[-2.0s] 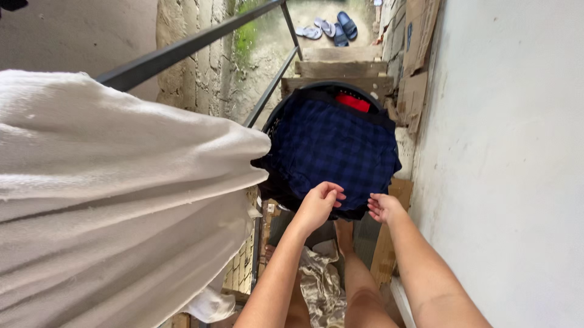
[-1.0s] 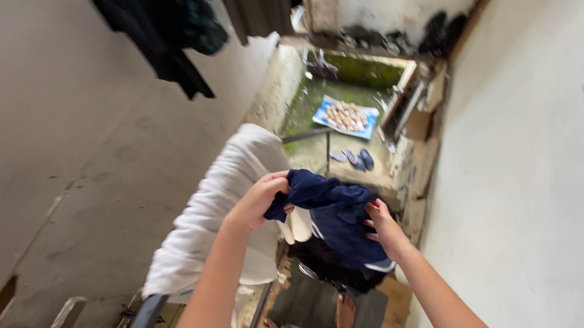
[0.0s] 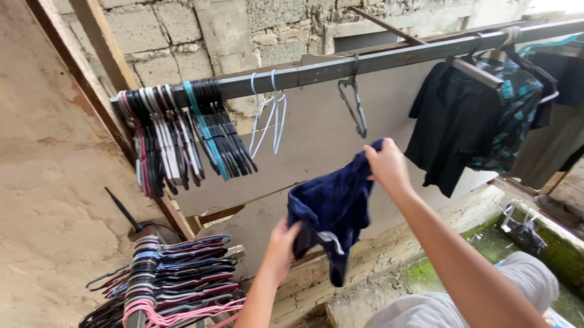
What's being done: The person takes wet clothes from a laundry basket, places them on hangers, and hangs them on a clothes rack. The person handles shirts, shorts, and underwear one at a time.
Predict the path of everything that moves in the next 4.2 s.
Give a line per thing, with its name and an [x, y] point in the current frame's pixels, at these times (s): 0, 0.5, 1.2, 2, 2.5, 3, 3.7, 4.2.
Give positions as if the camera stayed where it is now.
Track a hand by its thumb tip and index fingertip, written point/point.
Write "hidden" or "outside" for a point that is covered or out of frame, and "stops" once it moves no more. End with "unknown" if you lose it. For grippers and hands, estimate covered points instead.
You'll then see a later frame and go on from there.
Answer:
navy plaid boxer briefs: [333, 210] [296, 275] [319, 279] [311, 250] [224, 296] [190, 291] [183, 290] [166, 306]
dark red plastic hanger: [140, 150] [140, 150] [140, 150] [140, 150] [140, 150] [140, 150] [149, 148] [156, 127]
left hand: [301, 223]/[303, 213] [292, 206]/[292, 208] [292, 225]/[289, 231] [210, 270]/[216, 262] [200, 210]/[204, 212] [157, 219]/[163, 221] [150, 221]/[155, 223] [137, 232]/[144, 233]
right hand: [365, 148]/[375, 152] [310, 232]/[306, 222] [317, 249]/[315, 224] [359, 171]/[345, 175] [231, 150]/[234, 153] [210, 126]/[211, 120] [160, 150]/[164, 149] [188, 141]/[188, 133]

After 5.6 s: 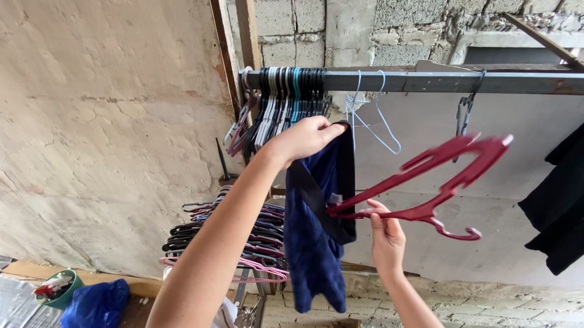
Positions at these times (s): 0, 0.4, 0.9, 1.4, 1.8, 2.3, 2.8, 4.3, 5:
navy plaid boxer briefs: [315, 214] [309, 218] [306, 226] [381, 223] [424, 263] [436, 239] [548, 264] [525, 169] [525, 169]
dark red plastic hanger: [424, 190] [409, 179] [351, 192] [398, 194] [454, 211] [481, 189] [562, 204] [547, 114] [547, 114]
left hand: [344, 128]/[335, 136] [353, 132]/[336, 140] [311, 125]/[301, 137] [337, 130]/[326, 131] [408, 201]/[415, 191] [449, 180]/[447, 174] outside [544, 270]/[545, 271] outside
right hand: [377, 217]/[372, 210] [374, 214]/[369, 210] [370, 235]/[367, 233] [454, 222]/[461, 222] [498, 235]/[501, 224] outside/[573, 262] outside outside outside

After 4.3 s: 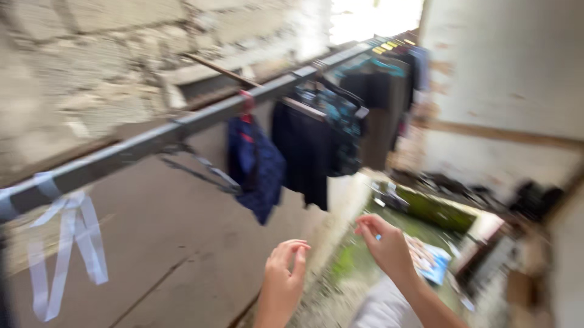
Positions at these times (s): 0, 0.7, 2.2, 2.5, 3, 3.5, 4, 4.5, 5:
grey shorts with white trim: hidden outside [479, 317] [389, 275] [269, 310] outside outside outside outside
left hand: [302, 249]/[303, 247] outside [463, 300]/[460, 301] [342, 280]/[331, 259] outside outside outside outside outside
right hand: [363, 226]/[359, 221] outside [479, 275]/[454, 252] [385, 214]/[354, 206] [279, 209]/[261, 207] [218, 297]/[214, 301] outside outside outside

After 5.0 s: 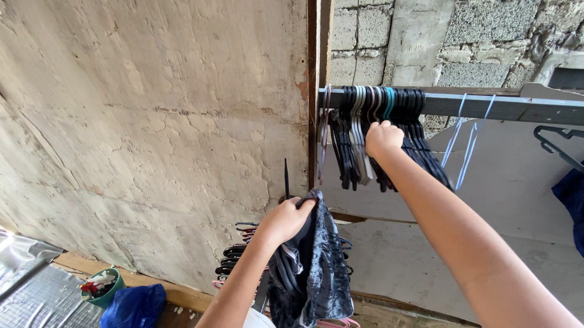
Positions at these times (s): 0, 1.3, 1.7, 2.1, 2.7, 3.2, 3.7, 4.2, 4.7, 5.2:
grey shorts with white trim: [312, 269] [362, 276] outside outside [542, 319] [491, 244] outside outside outside outside
dark red plastic hanger: [374, 141] [558, 225] outside outside outside outside outside outside outside outside
left hand: [312, 200]/[304, 206] [411, 208]/[410, 213] [579, 208]/outside outside [577, 183]/[563, 176] outside/[579, 182] [507, 174]/[490, 164] outside/[572, 250] outside outside
right hand: [374, 139]/[378, 131] [565, 274]/[548, 262] outside outside outside outside outside outside outside outside

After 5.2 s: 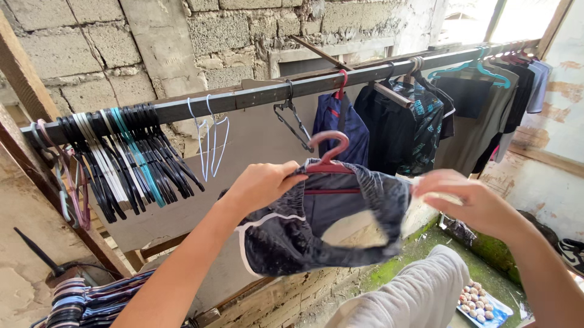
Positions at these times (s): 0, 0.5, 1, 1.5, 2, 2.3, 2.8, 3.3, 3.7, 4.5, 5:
grey shorts with white trim: [319, 219] [320, 227] [283, 161] [280, 153] stops
dark red plastic hanger: [328, 175] [305, 167] [273, 117] [268, 116] stops
black shirt: hidden hidden hidden hidden outside outside outside outside [528, 320] [400, 178] [291, 215]
left hand: [304, 179]/[291, 175] [289, 162]/[281, 140] [243, 167]/[240, 150] [254, 172]/[254, 162] [430, 257]/[430, 264] outside outside outside [525, 295]/[528, 306] [279, 109]/[293, 114] [197, 189]/[215, 199]
right hand: [427, 202]/[416, 195] [337, 190]/[339, 185] [290, 127]/[291, 127] [285, 151]/[289, 146] [481, 299]/[466, 297] outside outside outside outside [491, 186]/[487, 174] [359, 145]/[368, 139]

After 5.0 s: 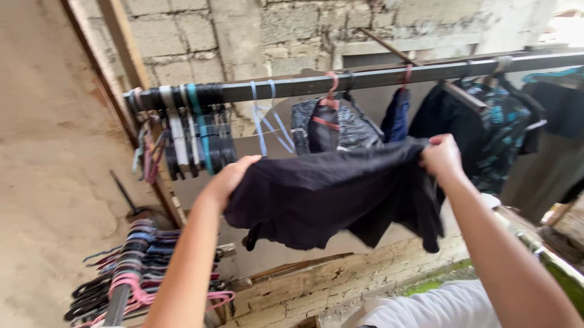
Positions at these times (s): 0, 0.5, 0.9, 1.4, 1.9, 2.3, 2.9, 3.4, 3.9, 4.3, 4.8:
black shirt: [333, 196] [279, 251] [299, 236] [292, 228] [297, 240] [273, 234] [286, 218] [294, 228] [274, 239] [237, 245] [232, 239]
dark grey plastic hanger: [354, 102] [354, 102] [354, 102] [354, 102] [354, 102] [354, 102] [364, 101] [410, 106] [322, 125] [298, 120] [304, 116]
left hand: [255, 157]/[269, 168] [284, 229]/[289, 222] [237, 237]/[237, 228] [225, 201]/[236, 202] [252, 183]/[255, 192] [272, 181]/[273, 176] [290, 175]/[292, 171] [295, 176]/[298, 172] [266, 193]/[270, 189] [237, 201]/[241, 195] [232, 186]/[236, 182]
right hand: [417, 143]/[430, 138] [334, 212]/[328, 206] [367, 180]/[360, 175] [360, 181]/[351, 180] [345, 199]/[347, 200] [363, 128]/[364, 128] [373, 101]/[375, 103] [434, 97]/[429, 107] [342, 118]/[339, 118] [308, 108]/[309, 110] [250, 122]/[251, 125]

